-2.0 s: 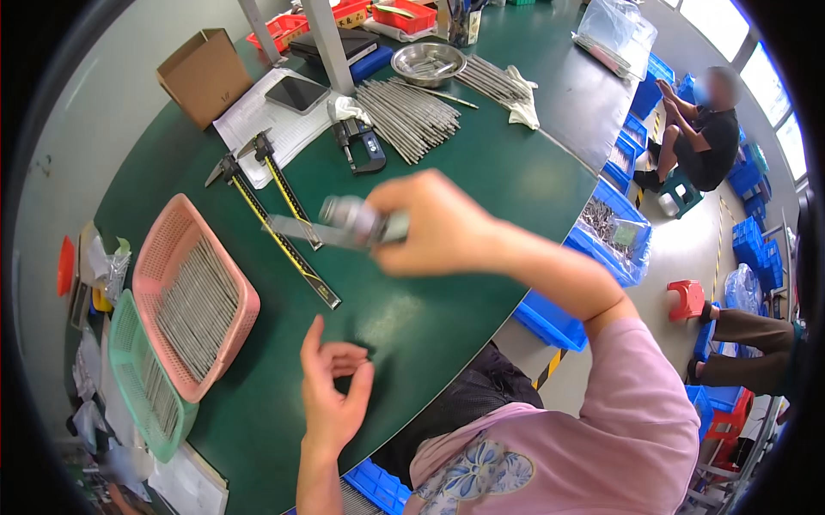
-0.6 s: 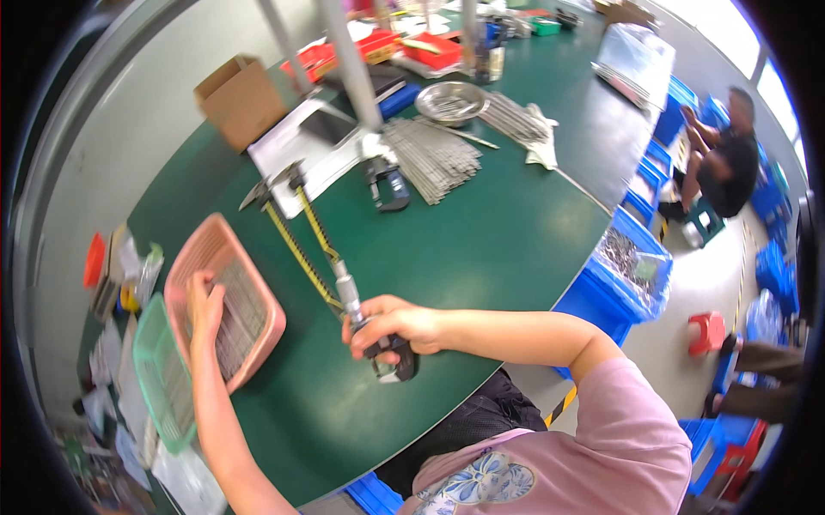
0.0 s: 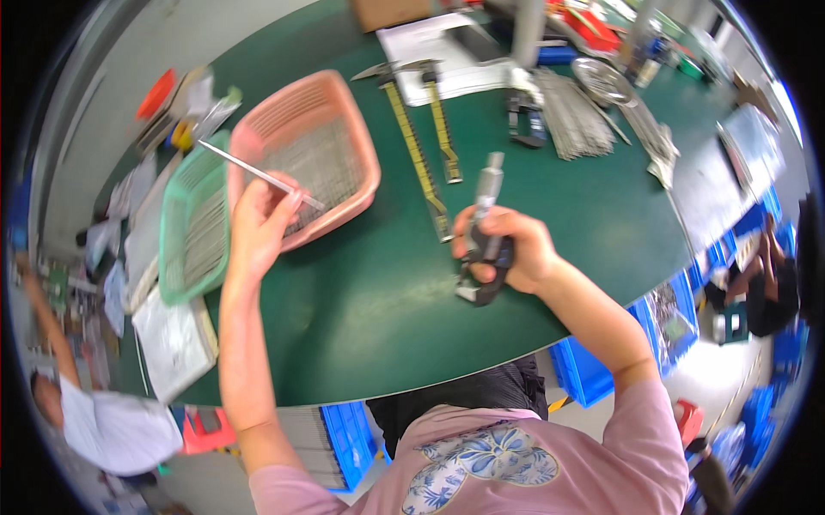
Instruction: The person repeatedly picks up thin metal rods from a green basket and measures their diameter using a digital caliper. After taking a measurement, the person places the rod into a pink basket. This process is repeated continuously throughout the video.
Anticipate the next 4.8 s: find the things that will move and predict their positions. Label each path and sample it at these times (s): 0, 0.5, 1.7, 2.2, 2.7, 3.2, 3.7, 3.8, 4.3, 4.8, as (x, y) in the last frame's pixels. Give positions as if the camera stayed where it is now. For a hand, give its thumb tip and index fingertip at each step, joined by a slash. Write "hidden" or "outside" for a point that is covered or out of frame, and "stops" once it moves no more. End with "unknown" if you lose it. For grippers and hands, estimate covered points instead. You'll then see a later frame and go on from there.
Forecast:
grey digital micrometer: (485, 239) (471, 241) (465, 247) (460, 252) (462, 251) (455, 255) (413, 289) (440, 251) (583, 102) (596, 109)
thin metal rod: (260, 174) (355, 271) (368, 281) (367, 286) (367, 290) (367, 290) (349, 289) (388, 249) hidden hidden
left hand: (294, 198)/(293, 192) (380, 272)/(383, 267) (391, 286)/(389, 277) (409, 299)/(389, 283) (411, 306)/(392, 285) (412, 301)/(399, 294) (433, 311)/(405, 249) (441, 307)/(411, 237) (267, 206)/(268, 202) (307, 145)/(295, 133)
right hand: (488, 216)/(462, 229) (489, 179)/(445, 230) (488, 179)/(434, 244) (478, 188)/(431, 245) (475, 186)/(431, 248) (475, 187)/(426, 249) (422, 305)/(414, 280) (451, 266)/(443, 242) (584, 115)/(584, 98) (584, 125)/(592, 110)

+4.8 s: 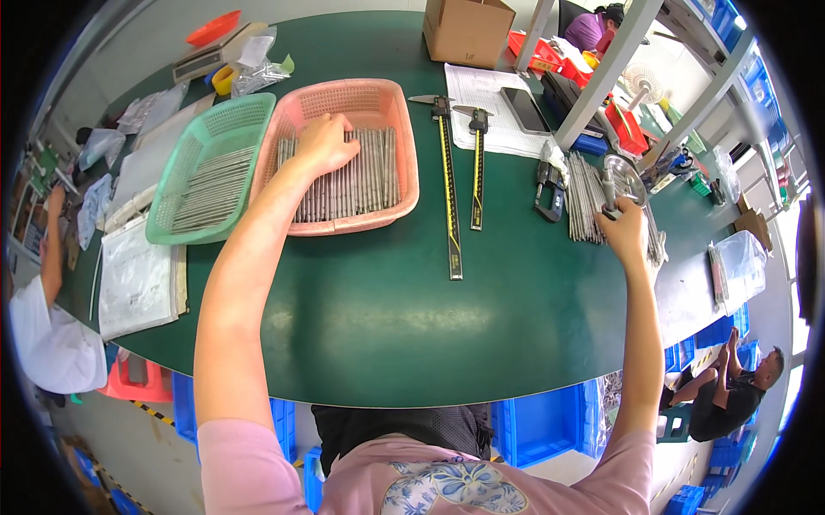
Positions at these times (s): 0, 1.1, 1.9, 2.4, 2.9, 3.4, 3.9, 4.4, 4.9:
grey digital micrometer: (611, 206) (488, 286) (485, 285) (481, 287) (477, 288) (481, 289) (475, 291) stops
thin metal rod: hidden (370, 272) (381, 280) (382, 285) (381, 291) (382, 293) (382, 296) stops
left hand: (349, 140)/(341, 125) (402, 290)/(401, 283) (405, 298)/(407, 286) (417, 318)/(407, 297) (418, 323)/(407, 300) (420, 324)/(412, 299) (419, 323)/(407, 309) stops
right hand: (597, 216)/(607, 206) (523, 238)/(468, 268) (522, 237)/(461, 269) (514, 238)/(454, 274) (507, 241)/(453, 274) (509, 237)/(456, 277) (503, 242)/(452, 276) stops

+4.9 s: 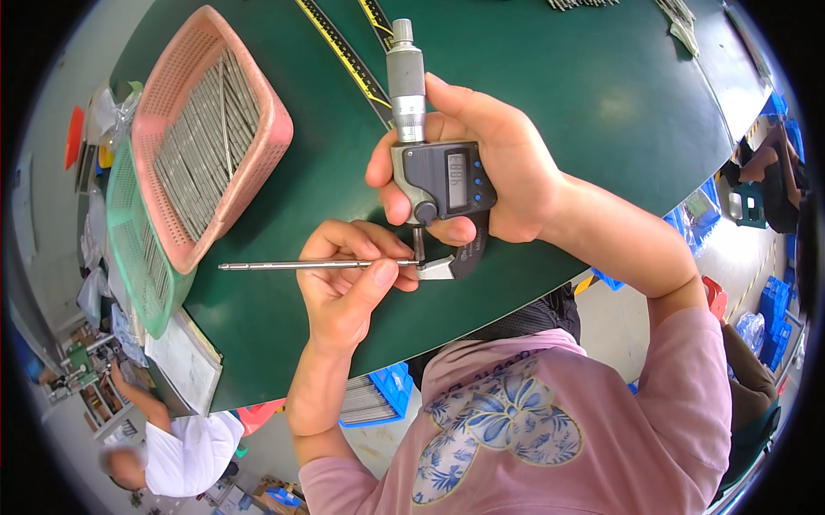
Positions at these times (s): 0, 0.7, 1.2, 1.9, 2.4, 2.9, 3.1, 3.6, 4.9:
grey digital micrometer: (436, 173) (437, 172) (436, 175) (444, 170) (498, 101) (447, 186) (467, 150) (454, 167) (443, 169)
thin metal rod: (320, 264) (322, 260) (320, 274) (294, 268) (434, 177) (315, 211) (301, 235) (321, 249) (325, 247)
left hand: (388, 263)/(371, 249) (385, 259)/(368, 245) (393, 276)/(368, 256) (377, 263)/(381, 235) (451, 246)/(464, 213) (382, 198)/(389, 172) (374, 220)/(377, 205) (391, 250)/(389, 236) (392, 246)/(388, 238)
right hand: (433, 72)/(384, 179) (432, 65)/(388, 185) (429, 68)/(388, 185) (444, 64)/(399, 158) (477, 60)/(463, 62) (434, 166)/(436, 149) (484, 52)/(420, 134) (460, 57)/(402, 166) (447, 51)/(390, 173)

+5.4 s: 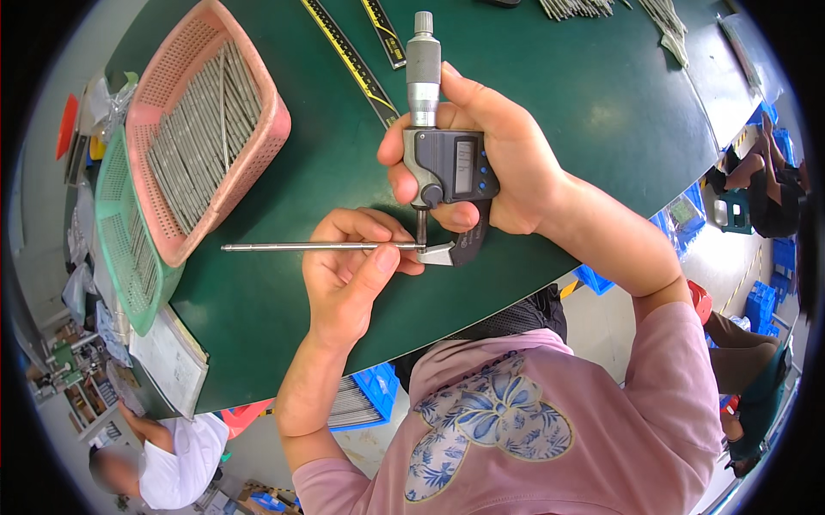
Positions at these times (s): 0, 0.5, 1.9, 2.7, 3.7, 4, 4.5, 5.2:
thin metal rod: (322, 246) (324, 251) (327, 247) (324, 260) (124, 270) (161, 256) hidden hidden
left hand: (389, 246)/(384, 231) (399, 258)/(386, 236) (401, 254)/(391, 235) (407, 266)/(387, 247) (169, 298)/(161, 276) (155, 276)/(151, 269) (159, 212)/(147, 204) (168, 226)/(156, 220)
right hand: (450, 63)/(394, 158) (444, 60)/(397, 168) (440, 63)/(391, 173) (433, 66)/(393, 178) (462, 71)/(420, 145) (453, 75)/(413, 150) (452, 85)/(407, 163) (454, 80)/(411, 147)

